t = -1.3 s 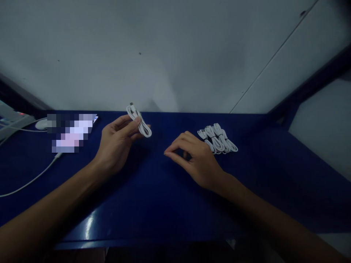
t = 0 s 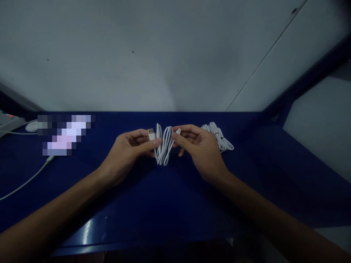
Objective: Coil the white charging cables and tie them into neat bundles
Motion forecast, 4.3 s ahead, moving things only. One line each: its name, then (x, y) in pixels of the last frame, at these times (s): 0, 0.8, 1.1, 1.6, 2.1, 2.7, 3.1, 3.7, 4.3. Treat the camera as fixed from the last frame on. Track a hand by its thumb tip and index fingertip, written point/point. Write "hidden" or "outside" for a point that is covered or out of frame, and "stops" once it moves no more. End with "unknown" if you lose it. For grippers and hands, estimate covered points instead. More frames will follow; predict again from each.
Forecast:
white USB charging cable: (164, 145) (163, 145) (164, 150) (167, 147) (168, 147) (167, 149) (170, 148) (166, 151) (167, 153)
left hand: (163, 140)/(161, 138) (161, 137)/(164, 138) (160, 137)/(166, 139) (156, 133)/(160, 141) (161, 139)/(169, 138) (164, 139)/(168, 136) (163, 140)/(166, 140) (164, 143)/(165, 139) (163, 142)/(165, 143)
right hand: (170, 135)/(170, 131) (170, 134)/(165, 143) (167, 136)/(164, 144) (173, 129)/(172, 142) (170, 134)/(166, 143) (165, 142)/(161, 143) (168, 139)/(164, 140) (165, 143)/(161, 150) (165, 143)/(161, 151)

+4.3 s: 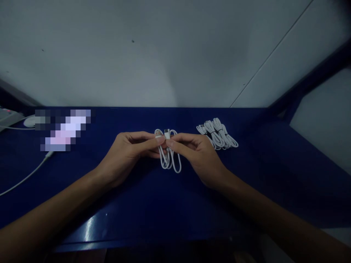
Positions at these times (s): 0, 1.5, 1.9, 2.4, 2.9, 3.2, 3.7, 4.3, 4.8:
left hand: (164, 139)/(167, 140) (164, 138)/(168, 138) (164, 138)/(167, 139) (165, 142)/(165, 139) (165, 139)/(173, 134) (165, 138)/(175, 136) stops
right hand: (167, 141)/(162, 148) (166, 141)/(166, 152) (166, 141)/(166, 151) (166, 142)/(165, 148) (166, 142)/(169, 143) stops

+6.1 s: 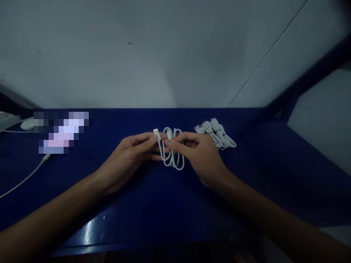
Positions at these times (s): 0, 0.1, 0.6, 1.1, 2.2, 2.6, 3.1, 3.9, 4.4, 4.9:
white USB charging cable: (172, 148) (170, 147) (167, 143) (170, 145) (166, 136) (166, 135) (167, 135) (165, 132) stops
left hand: (158, 136)/(170, 138) (157, 135)/(168, 138) (148, 125)/(153, 135) (157, 136)/(151, 122) (146, 123)/(153, 112) (153, 131)/(161, 125) (149, 125)/(162, 124) (143, 121)/(160, 117) (143, 122)/(158, 116) (142, 122)/(156, 117)
right hand: (164, 142)/(168, 146) (165, 140)/(168, 145) (181, 126)/(182, 137) (184, 126)/(184, 133) (178, 128)/(165, 128) (180, 126)/(169, 126) (181, 126)/(171, 126) (188, 124)/(178, 123) (191, 122)/(180, 122) (192, 122)/(182, 122)

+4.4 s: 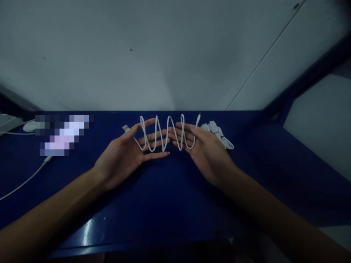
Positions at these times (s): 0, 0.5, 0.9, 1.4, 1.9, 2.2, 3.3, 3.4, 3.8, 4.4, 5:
left hand: (143, 124)/(158, 119) (142, 124)/(156, 120) (143, 125)/(156, 121) (143, 127)/(157, 124) (145, 127)/(160, 125) (144, 129)/(160, 124) (145, 128)/(162, 125) (146, 129)/(163, 125) (146, 130)/(165, 128) (148, 127)/(167, 124) (144, 126)/(164, 120)
right hand: (189, 125)/(178, 125) (190, 125)/(181, 125) (190, 124)/(180, 125) (189, 125)/(179, 125) (188, 125)/(176, 127) (189, 124)/(177, 126) (182, 125)/(171, 127) (181, 126)/(170, 127) (182, 126)/(171, 124) (181, 126)/(169, 123) (187, 121)/(171, 122)

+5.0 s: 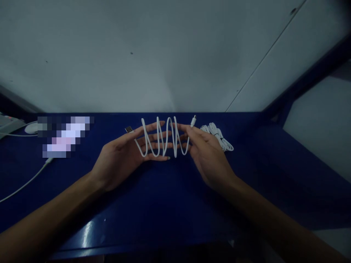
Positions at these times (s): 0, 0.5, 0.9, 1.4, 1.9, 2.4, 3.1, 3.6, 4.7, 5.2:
white USB charging cable: (165, 137) (164, 136) (164, 136) (163, 138) (163, 141) (157, 153) (158, 170) (166, 162) (169, 159) (170, 159)
left hand: (144, 128)/(164, 122) (142, 128)/(163, 121) (142, 127)/(164, 121) (144, 128)/(166, 122) (147, 131)/(165, 129) (158, 139)/(170, 149) (162, 145)/(155, 182) (165, 152)/(159, 178) (171, 162)/(167, 178) (170, 162)/(163, 180)
right hand: (186, 124)/(171, 124) (184, 126)/(180, 128) (185, 125)/(178, 129) (185, 126)/(179, 130) (181, 128)/(181, 134) (157, 151)/(162, 152) (156, 157)/(161, 160) (171, 148)/(175, 167) (170, 142)/(181, 163) (170, 143)/(181, 164)

